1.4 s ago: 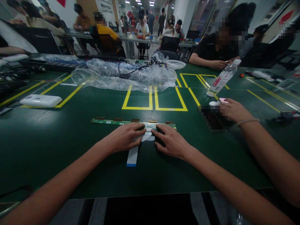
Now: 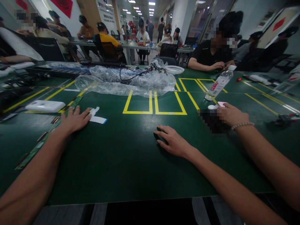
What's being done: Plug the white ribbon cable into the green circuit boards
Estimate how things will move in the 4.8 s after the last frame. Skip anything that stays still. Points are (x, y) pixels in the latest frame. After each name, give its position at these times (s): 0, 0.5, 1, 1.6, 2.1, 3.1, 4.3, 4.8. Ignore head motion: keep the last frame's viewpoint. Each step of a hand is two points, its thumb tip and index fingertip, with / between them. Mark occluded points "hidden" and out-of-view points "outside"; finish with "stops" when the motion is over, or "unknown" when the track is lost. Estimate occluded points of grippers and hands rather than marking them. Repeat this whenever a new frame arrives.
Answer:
white ribbon cable: (143, 150) (146, 152) (146, 150) (147, 155) (147, 155) (145, 149) (90, 117) (145, 153)
long green circuit board: (55, 125) (55, 125) (53, 128) (134, 126) (136, 128) (135, 128) (51, 127) (51, 127)
right hand: (159, 142)/(154, 133) (157, 145)/(150, 133) (158, 144)/(152, 133) (156, 148)/(152, 134) (157, 147)/(153, 135) (159, 143)/(154, 132) (160, 139)/(154, 130) (158, 143)/(151, 132)

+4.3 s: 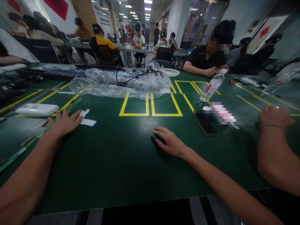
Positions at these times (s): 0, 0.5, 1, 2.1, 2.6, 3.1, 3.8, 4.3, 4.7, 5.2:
white ribbon cable: (85, 120) (141, 155) (141, 153) (136, 155) (136, 155) (136, 154) (129, 142) (134, 146) (137, 149) (142, 154)
long green circuit board: (44, 131) (44, 131) hidden (128, 133) (128, 133) (128, 132) (109, 132) (72, 133) (37, 134) (37, 134)
left hand: (85, 115)/(87, 113) (145, 144)/(151, 137) unknown
right hand: (156, 141)/(151, 132) (154, 145)/(148, 134) (156, 145)/(149, 137) (154, 149)/(148, 137) (155, 148)/(149, 137) (153, 149)/(149, 136) (153, 145)/(148, 130) (156, 144)/(151, 132) (155, 144)/(150, 132) (153, 148)/(146, 135)

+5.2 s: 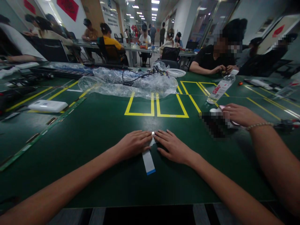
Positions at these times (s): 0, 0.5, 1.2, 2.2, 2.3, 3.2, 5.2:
white ribbon cable: (147, 154) (147, 155) (146, 162) (141, 159) (141, 159) (141, 156) (84, 118)
long green circuit board: (48, 129) (48, 130) (136, 132) (137, 131) (137, 131) (137, 131) (46, 126)
left hand: (150, 145)/(155, 136) (92, 113)/(94, 115) (152, 159)/(157, 141) (146, 152)/(151, 137) (145, 151)/(151, 137) (145, 149)/(150, 138) (86, 119)/(89, 114)
right hand: (158, 150)/(152, 135) (158, 149)/(152, 135) (158, 151)/(153, 138) (160, 149)/(154, 137) (160, 149)/(154, 137) (160, 147)/(154, 137) (162, 142)/(156, 132)

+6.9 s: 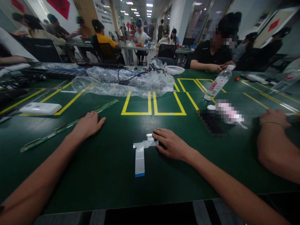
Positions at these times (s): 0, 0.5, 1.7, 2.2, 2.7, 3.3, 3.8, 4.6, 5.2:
white ribbon cable: (141, 153) (140, 157) (135, 154) (113, 134) (97, 119) (146, 155) (147, 155) (145, 158) (143, 158)
long green circuit board: (74, 124) (131, 131) (126, 132) (85, 131) (45, 131) (45, 131) (54, 129) (131, 131) (131, 131)
left hand: (106, 119)/(98, 116) (145, 148)/(148, 134) (139, 142)/(147, 134) unknown
right hand: (157, 147)/(151, 135) (156, 149)/(150, 136) (155, 147)/(149, 131) (159, 144)/(153, 133) (159, 144)/(153, 134) (157, 149)/(150, 136) (158, 148)/(152, 135) (154, 152)/(150, 135) (152, 152)/(150, 135)

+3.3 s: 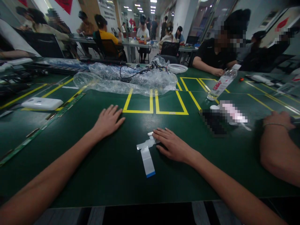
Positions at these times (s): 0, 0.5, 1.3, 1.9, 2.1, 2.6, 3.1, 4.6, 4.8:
white ribbon cable: (147, 154) (147, 154) (146, 156) (144, 157) (140, 155) (139, 153) (138, 152) (138, 151) (139, 155)
long green circuit board: (46, 126) (56, 124) (132, 129) (133, 129) (133, 129) (133, 128) (134, 126) (134, 126) (127, 132)
left hand: (124, 118)/(121, 110) (92, 109)/(82, 109) (147, 149)/(149, 133) (147, 146)/(150, 135) (146, 146)/(150, 134) (146, 147)/(149, 132) (143, 144)/(148, 133) (144, 143)/(149, 131) (144, 144)/(152, 134)

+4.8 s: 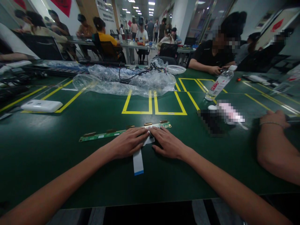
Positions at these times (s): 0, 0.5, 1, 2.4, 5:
white ribbon cable: (138, 154) (123, 140) (110, 128) (142, 155) (133, 135)
long green circuit board: (126, 132) (87, 129) (45, 126) (133, 129) (76, 101)
right hand: (153, 146)/(148, 129) (158, 142)/(153, 126) (157, 141)/(152, 128) (156, 148)/(150, 135) (162, 137)/(158, 127)

